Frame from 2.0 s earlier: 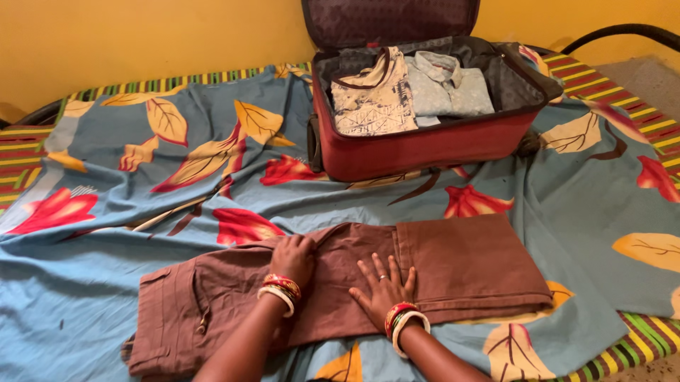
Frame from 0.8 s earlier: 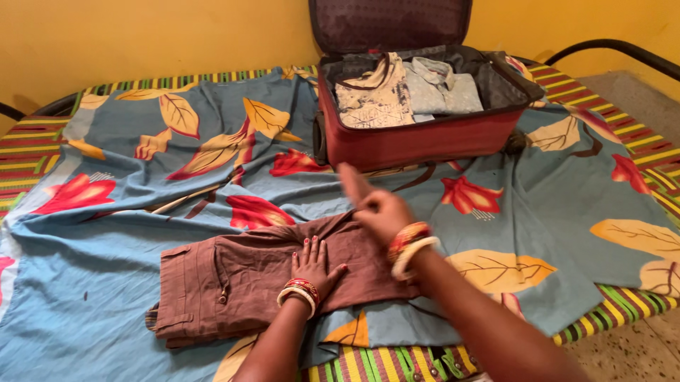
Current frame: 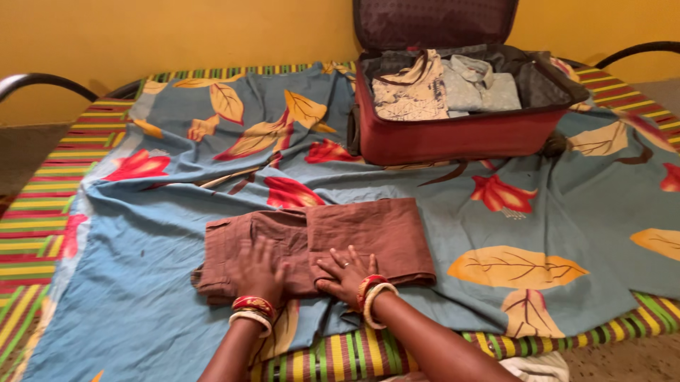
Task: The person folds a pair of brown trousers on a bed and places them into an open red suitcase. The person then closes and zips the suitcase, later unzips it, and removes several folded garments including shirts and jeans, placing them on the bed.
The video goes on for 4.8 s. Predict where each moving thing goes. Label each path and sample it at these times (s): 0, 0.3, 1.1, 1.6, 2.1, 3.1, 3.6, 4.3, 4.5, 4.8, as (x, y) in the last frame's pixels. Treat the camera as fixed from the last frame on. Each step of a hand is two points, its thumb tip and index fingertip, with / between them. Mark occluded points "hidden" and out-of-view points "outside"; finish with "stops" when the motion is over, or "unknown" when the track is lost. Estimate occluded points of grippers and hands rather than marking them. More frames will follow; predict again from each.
brown trousers: (317, 250) (315, 249) (347, 239) (356, 242) (361, 237) (349, 224) (358, 237) (361, 234) (350, 209) (370, 236)
left hand: (284, 265)/(267, 244) (231, 270)/(191, 273) (298, 182)/(276, 159) (340, 296)/(329, 250) (341, 277)/(355, 242) (314, 267)/(304, 250) (318, 282)/(335, 245) (327, 285)/(340, 248) (333, 265)/(314, 234) (324, 227)/(302, 189)
right hand: (317, 285)/(319, 262) (319, 293)/(322, 263) (355, 243)/(351, 237) (400, 238)/(404, 240) (408, 251)/(423, 234) (357, 208)/(365, 168) (402, 246)/(411, 219) (393, 231)/(395, 233) (370, 196)/(374, 183) (404, 199)/(391, 174)

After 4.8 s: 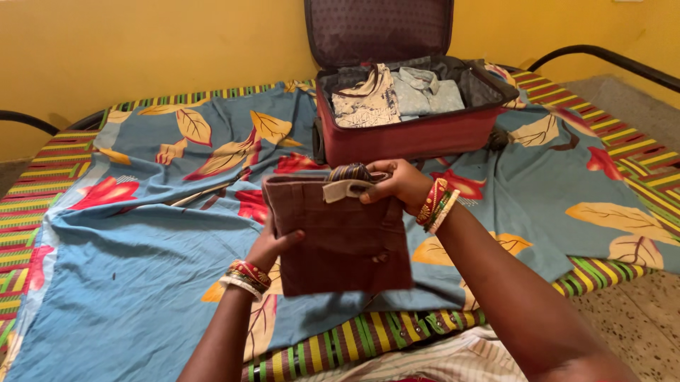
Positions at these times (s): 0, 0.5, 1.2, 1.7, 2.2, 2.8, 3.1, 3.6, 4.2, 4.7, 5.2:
brown trousers: (340, 236) (354, 267) (349, 271) (350, 267) (357, 270) (360, 273) (362, 277) (362, 276) (358, 276) (357, 265) (359, 266)
left hand: (298, 231)/(276, 199) (324, 252)/(312, 243) (353, 232)/(349, 220) (346, 239)/(349, 230) (345, 236)/(334, 230) (350, 258)/(337, 228) (351, 266)/(332, 234) (351, 266)/(332, 236) (356, 270)/(332, 236) (364, 276)/(344, 235) (378, 300)/(368, 257)
right hand: (366, 198)/(354, 177) (366, 239)/(371, 222) (359, 252)/(362, 227) (363, 248)/(360, 227) (356, 238)/(362, 234) (372, 221)/(378, 201) (379, 223)/(377, 213) (378, 228)/(370, 222) (368, 225)/(369, 207) (373, 226)/(382, 230) (380, 220)/(385, 209)

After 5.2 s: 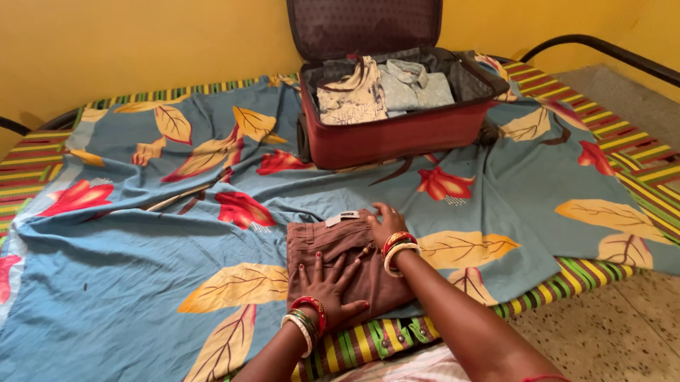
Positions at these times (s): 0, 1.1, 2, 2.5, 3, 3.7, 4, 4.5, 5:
brown trousers: (348, 270) (343, 267) (331, 261) (338, 261) (338, 263) (347, 271) (354, 257) (379, 210) (361, 94)
left hand: (368, 307)/(358, 261) (351, 276)/(331, 245) (309, 259)/(284, 234) (348, 265)/(330, 239) (344, 265)/(321, 239) (299, 244)/(304, 258) (300, 234)/(312, 239) (331, 208)/(331, 192) (341, 88)/(320, 70)
right hand: (370, 219)/(375, 208) (357, 260)/(363, 232) (355, 255)/(362, 230) (355, 253)/(368, 225) (352, 243)/(371, 215) (371, 241)/(370, 249) (391, 235)/(384, 230) (423, 198)/(418, 191) (395, 86)/(408, 72)

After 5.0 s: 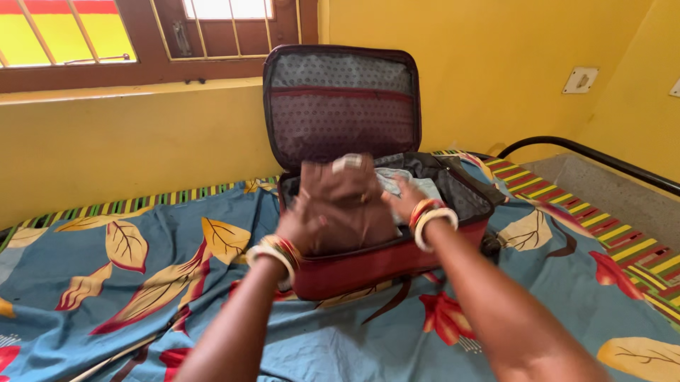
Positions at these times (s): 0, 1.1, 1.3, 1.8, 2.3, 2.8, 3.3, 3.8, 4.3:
left hand: (317, 209)/(290, 186) (387, 376)/(360, 302) outside/(359, 314) outside/(362, 343) outside/(371, 330) outside/(348, 333) (368, 357)/(331, 311) (356, 268)/(335, 239) (344, 269)/(330, 269)
right hand: (384, 195)/(397, 176) (407, 329)/(399, 276) (413, 339)/(406, 284) (421, 366)/(412, 307) (433, 378)/(426, 316) (414, 375)/(409, 317) (390, 343)/(386, 296) (392, 266)/(387, 229) (405, 270)/(391, 232)

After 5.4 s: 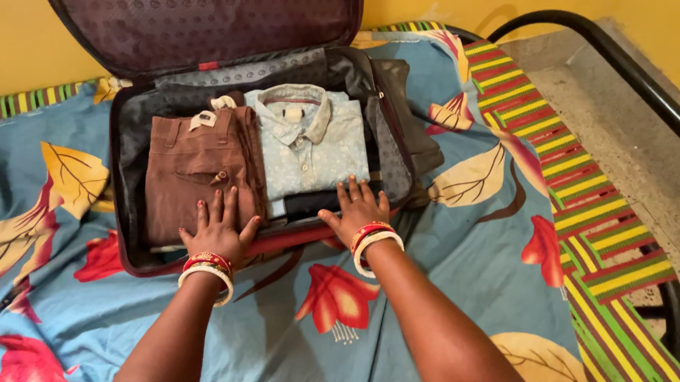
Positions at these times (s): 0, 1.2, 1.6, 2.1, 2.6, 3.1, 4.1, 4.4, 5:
red suitcase: (260, 154) (260, 154) (260, 154) (260, 154) (260, 154) (260, 154) (283, 137) (285, 129) (288, 131)
left hand: (259, 221)/(232, 187) (260, 213)/(237, 183) (263, 223)/(235, 193) (273, 204)/(232, 170) (282, 176)/(254, 142) (279, 177)/(252, 144) (226, 32)/outside (221, 45)/outside (217, 50)/outside
right hand: (322, 212)/(342, 182) (319, 205)/(333, 183) (324, 213)/(328, 195) (334, 220)/(332, 198) (290, 62)/(290, 22) outside (290, 14)/outside outside outside

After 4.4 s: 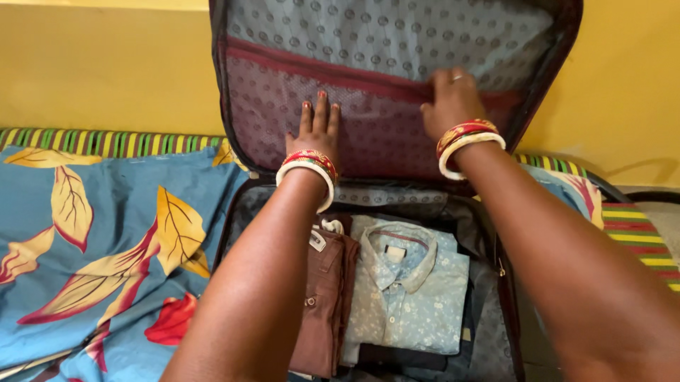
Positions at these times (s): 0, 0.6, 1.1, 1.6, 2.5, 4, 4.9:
red suitcase: (372, 249) (372, 250) (374, 256) (362, 279) (355, 291) (374, 282) (374, 282)
left hand: (333, 166)/(334, 103) (327, 172)/(331, 113) (264, 173)/(259, 160) outside/(180, 366) (205, 366)/(174, 347) (221, 321)/(174, 299) (206, 303)/(172, 286)
right hand: (422, 112)/(432, 82) (439, 103)/(443, 97) (444, 182)/(450, 179) outside/(506, 365) (523, 376)/(575, 365) (399, 362)/(421, 311) (311, 380)/(338, 325)

